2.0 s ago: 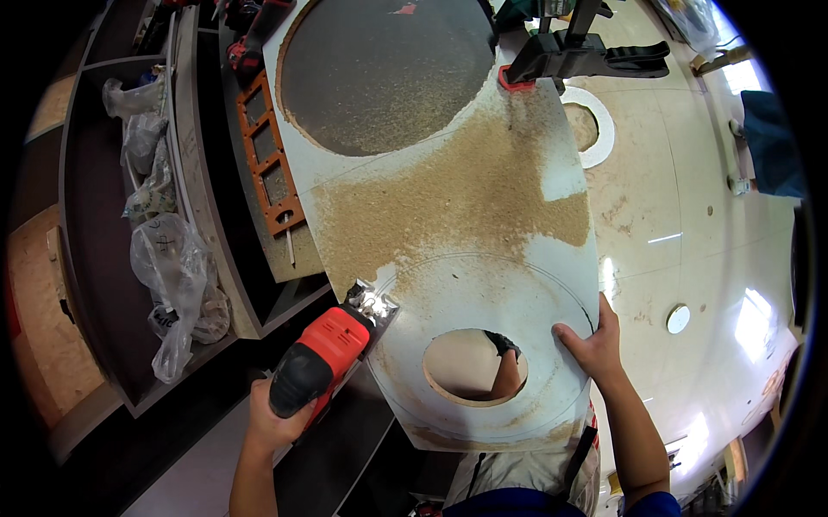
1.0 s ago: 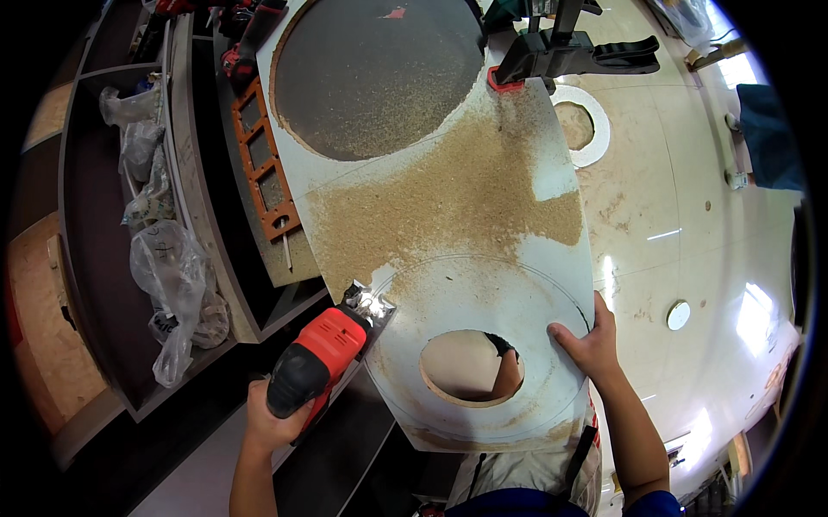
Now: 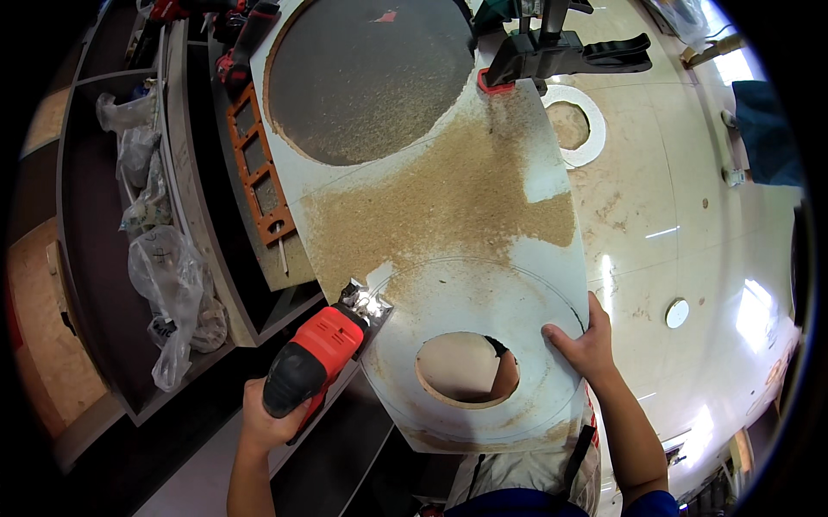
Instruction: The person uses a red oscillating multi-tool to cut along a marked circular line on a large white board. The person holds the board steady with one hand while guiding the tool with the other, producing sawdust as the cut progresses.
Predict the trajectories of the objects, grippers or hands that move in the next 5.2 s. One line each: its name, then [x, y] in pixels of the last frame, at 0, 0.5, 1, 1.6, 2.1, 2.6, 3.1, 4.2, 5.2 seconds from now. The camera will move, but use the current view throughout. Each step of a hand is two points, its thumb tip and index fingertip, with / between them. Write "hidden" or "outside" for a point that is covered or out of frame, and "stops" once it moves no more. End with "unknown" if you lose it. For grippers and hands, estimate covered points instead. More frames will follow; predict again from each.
red and black power saw: [322, 349] [323, 347] [322, 345] [324, 341] [325, 339] [326, 336] [328, 336] [330, 331] [332, 327]
left hand: [309, 400]/[304, 390] [309, 397]/[305, 387] [308, 397]/[305, 385] [309, 393]/[306, 383] [309, 391]/[307, 380] [309, 390]/[308, 376] [314, 389]/[310, 373] [310, 386]/[309, 366] [312, 383]/[306, 369]

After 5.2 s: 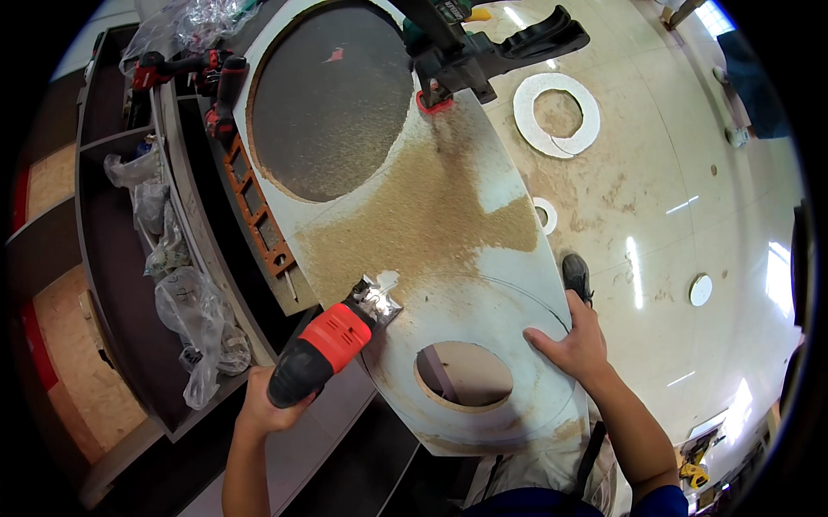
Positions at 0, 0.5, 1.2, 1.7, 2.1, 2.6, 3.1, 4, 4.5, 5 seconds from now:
red and black power saw: [331, 344] [331, 341] [331, 340] [333, 339] [332, 337] [326, 331] [325, 328] [336, 332] stops
left hand: [317, 393]/[311, 382] [315, 392]/[311, 380] [311, 392]/[306, 379] [309, 391]/[303, 378] [308, 391]/[303, 375] [305, 387]/[303, 372] stops

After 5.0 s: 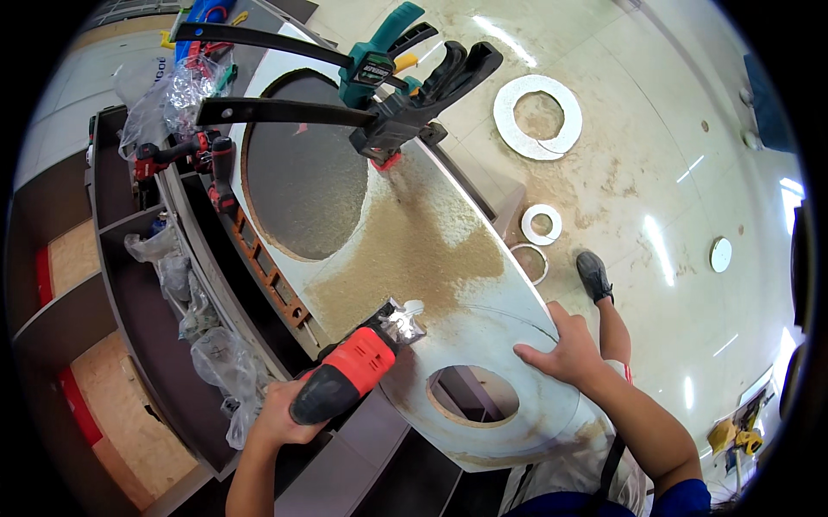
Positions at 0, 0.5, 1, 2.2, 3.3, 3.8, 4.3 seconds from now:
red and black power saw: [352, 366] [354, 365] [356, 363] [362, 359] [365, 356] stops

